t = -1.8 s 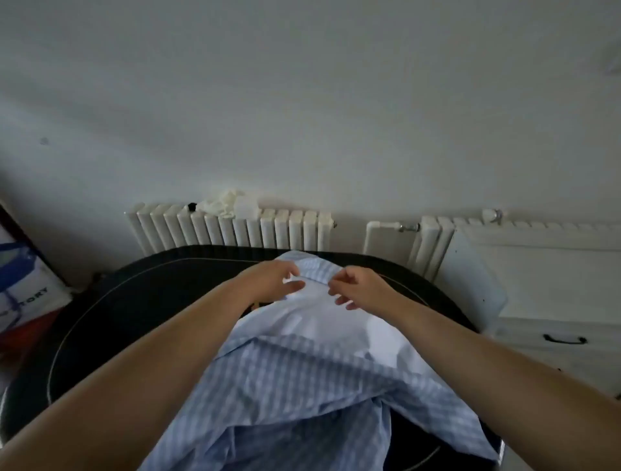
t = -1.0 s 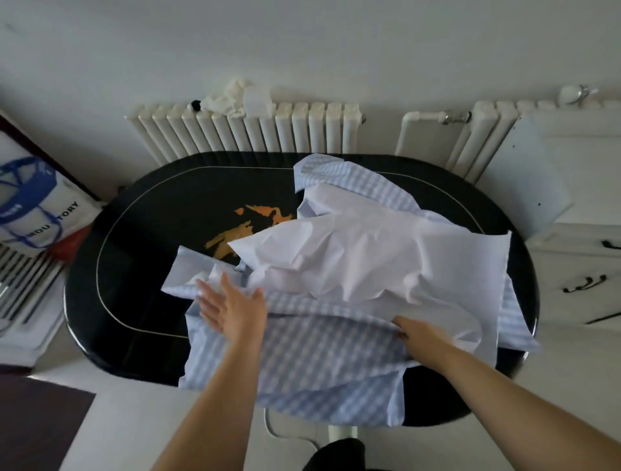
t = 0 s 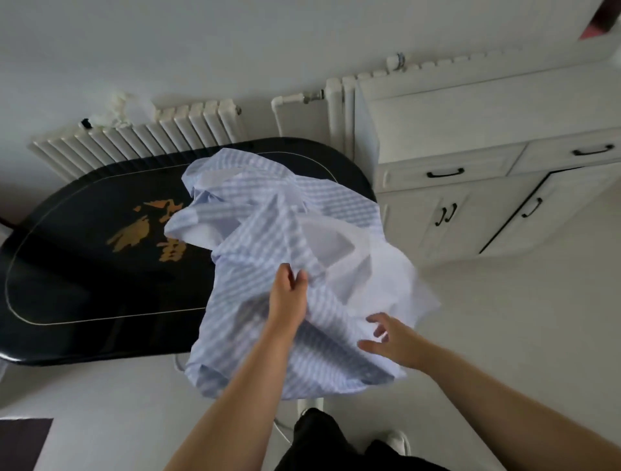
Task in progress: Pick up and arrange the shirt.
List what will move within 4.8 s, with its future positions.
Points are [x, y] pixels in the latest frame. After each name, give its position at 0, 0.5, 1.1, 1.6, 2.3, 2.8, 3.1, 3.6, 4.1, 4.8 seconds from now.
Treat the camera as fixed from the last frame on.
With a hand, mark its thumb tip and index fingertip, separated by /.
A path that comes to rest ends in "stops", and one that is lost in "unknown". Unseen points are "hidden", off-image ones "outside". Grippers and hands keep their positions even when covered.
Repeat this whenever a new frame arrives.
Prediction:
blue checked shirt: [296, 272] [296, 259] [337, 274] [384, 289] [393, 286] [413, 288] [443, 302] [541, 412] [517, 404] [437, 425]
left hand: [302, 271]/[300, 281] [264, 253]/[256, 251] [341, 184]/[342, 183] [337, 273]/[336, 299] [377, 296]/[370, 299] [470, 289]/[480, 314] [471, 311]/[473, 325] [456, 299]/[464, 309] [518, 306]/[497, 320] [504, 333]/[449, 328]
right hand: [353, 344]/[365, 319] [364, 263]/[357, 265] [415, 263]/[414, 284] [489, 270]/[480, 281] [511, 343]/[504, 344] [474, 324]/[482, 340] [515, 352]/[541, 373] outside [593, 299]/[525, 325] [412, 358]/[429, 370]

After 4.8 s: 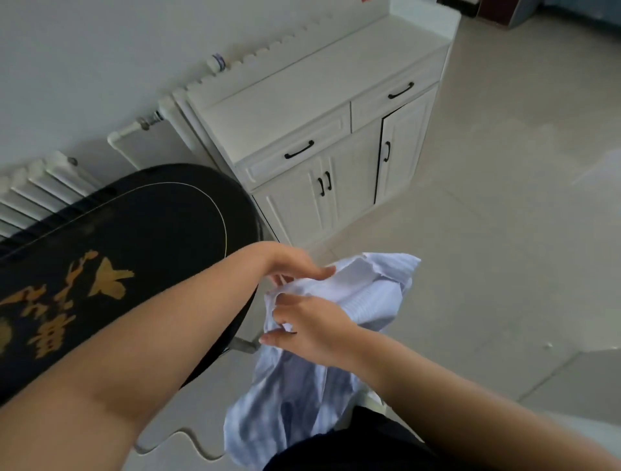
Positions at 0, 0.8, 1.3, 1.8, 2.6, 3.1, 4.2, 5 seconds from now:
blue checked shirt: [310, 374] [315, 341] [296, 351] [272, 383] [259, 357] [285, 338] [264, 336] [278, 352]
left hand: [341, 269]/[316, 285] [278, 253]/[285, 264] [261, 260]/[261, 236] [283, 276]/[276, 282] [238, 285]/[254, 289] [290, 241]/[291, 196] [259, 230]/[275, 232] [245, 255]/[261, 259]
right hand: [260, 331]/[283, 333] [348, 261]/[366, 248] [334, 247]/[322, 241] [259, 297]/[255, 296] [312, 226]/[316, 200] [290, 220]/[286, 226] [270, 218]/[256, 184] [312, 392]/[310, 400]

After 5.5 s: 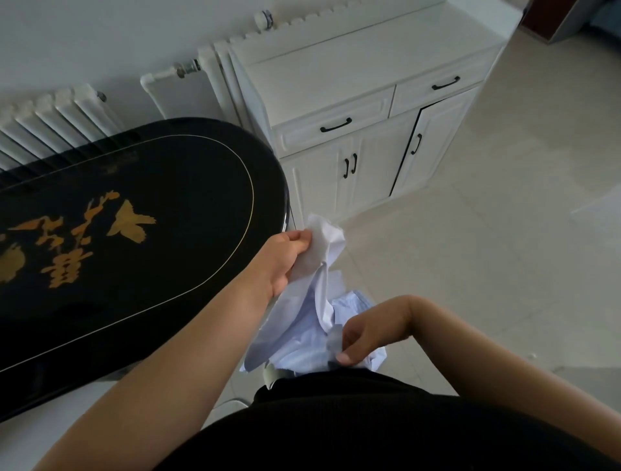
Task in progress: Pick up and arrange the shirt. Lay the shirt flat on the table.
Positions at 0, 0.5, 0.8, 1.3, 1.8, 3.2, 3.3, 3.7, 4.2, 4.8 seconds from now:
blue checked shirt: [310, 316] [323, 326] [324, 315] [331, 309] [330, 312] [343, 247] [345, 232] [342, 208] [363, 210] [355, 236]
left hand: [310, 233]/[317, 238] [323, 252]/[332, 261] [321, 257]/[337, 263] [341, 254]/[347, 254] [346, 241]/[333, 261] [313, 218]/[292, 201] [304, 227]/[288, 198] [287, 227]/[269, 205] [277, 210]/[282, 218] [261, 169]/[255, 157]
right hand: [328, 357]/[350, 371] [308, 285]/[323, 297] [327, 249]/[348, 257] [342, 241]/[337, 223] [344, 231]/[354, 246] [368, 31]/[368, 50] outside/[365, 14] outside outside [592, 13]/[576, 36]

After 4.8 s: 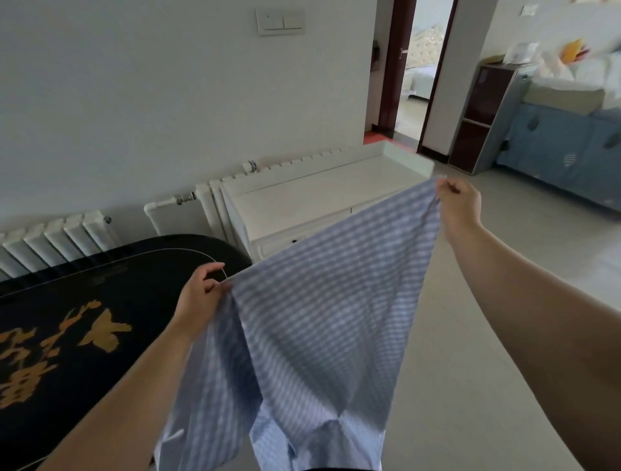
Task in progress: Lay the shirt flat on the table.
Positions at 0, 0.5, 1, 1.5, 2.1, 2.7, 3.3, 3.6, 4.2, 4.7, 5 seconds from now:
blue checked shirt: [310, 330] [303, 324] [296, 302] [330, 297] [347, 312] [327, 358] [332, 322] [323, 311] [348, 309] [339, 303] [348, 303]
left hand: [233, 277]/[230, 267] [234, 237]/[235, 256] [238, 186]/[242, 199] [218, 191]/[216, 194] [254, 210]/[261, 220] [332, 247]/[334, 257] [300, 291]/[292, 290] [261, 252]/[257, 235] [257, 332]/[258, 345] [211, 194]/[224, 186] [241, 193]/[228, 196]
right hand: [440, 180]/[436, 192] [461, 185]/[456, 196] [493, 205]/[487, 211] [499, 157]/[491, 165] [459, 169]/[449, 183] [337, 262]/[335, 267] [370, 210]/[370, 223] [364, 208]/[367, 225] [398, 197]/[400, 211] [439, 210]/[438, 215] [452, 209]/[450, 215]

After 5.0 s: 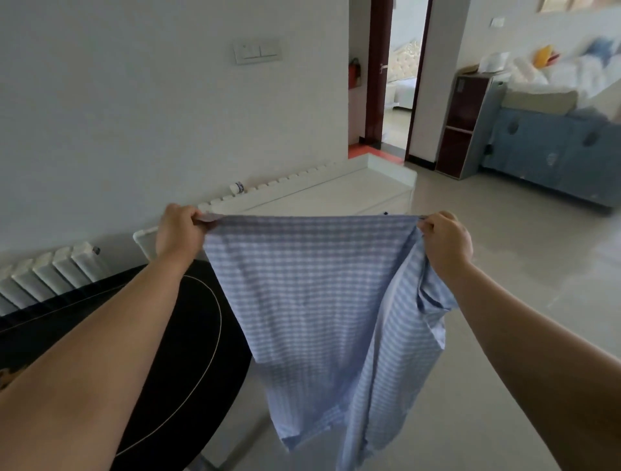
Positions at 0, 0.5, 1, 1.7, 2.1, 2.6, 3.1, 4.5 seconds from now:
blue checked shirt: [330, 320] [330, 310] [330, 311] [335, 325] [327, 352] [302, 381] [293, 369] [299, 368]
left hand: [218, 219]/[206, 223] [210, 187]/[211, 195] [201, 213]/[209, 219] [313, 216]/[324, 228] [320, 247]/[335, 249] [316, 253]/[321, 241] [313, 260]/[318, 248] [322, 254]/[315, 246]
right hand: [425, 221]/[424, 226] [441, 229]/[436, 232] [435, 211]/[430, 214] [367, 227]/[359, 243] [332, 246]/[325, 248] [321, 248]/[315, 258] [322, 256]/[311, 267] [307, 270]/[320, 274]

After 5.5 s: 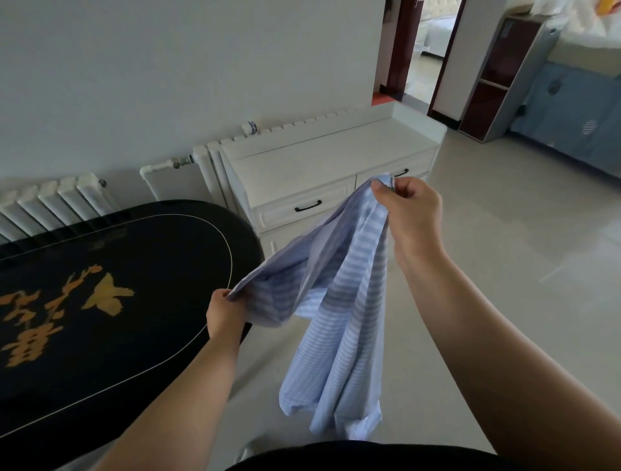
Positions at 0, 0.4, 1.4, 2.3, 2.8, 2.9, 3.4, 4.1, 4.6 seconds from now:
blue checked shirt: [330, 301] [358, 299] [370, 285] [363, 288] [357, 257] [353, 250] [333, 203] [125, 230] [121, 249]
left hand: [241, 296]/[238, 299] [229, 253]/[232, 258] [234, 247]/[252, 247] [268, 196]/[256, 190] [268, 114]/[256, 114] [262, 99]/[252, 102] [201, 82]/[216, 85] [97, 202]/[104, 196] [93, 217]/[108, 197]
right hand: [375, 182]/[385, 196] [445, 188]/[452, 201] [459, 176]/[464, 191] [514, 196]/[515, 215] [537, 166]/[538, 183] [534, 151]/[539, 172] [436, 138]/[425, 147] [74, 267]/[91, 267] [66, 290]/[87, 292]

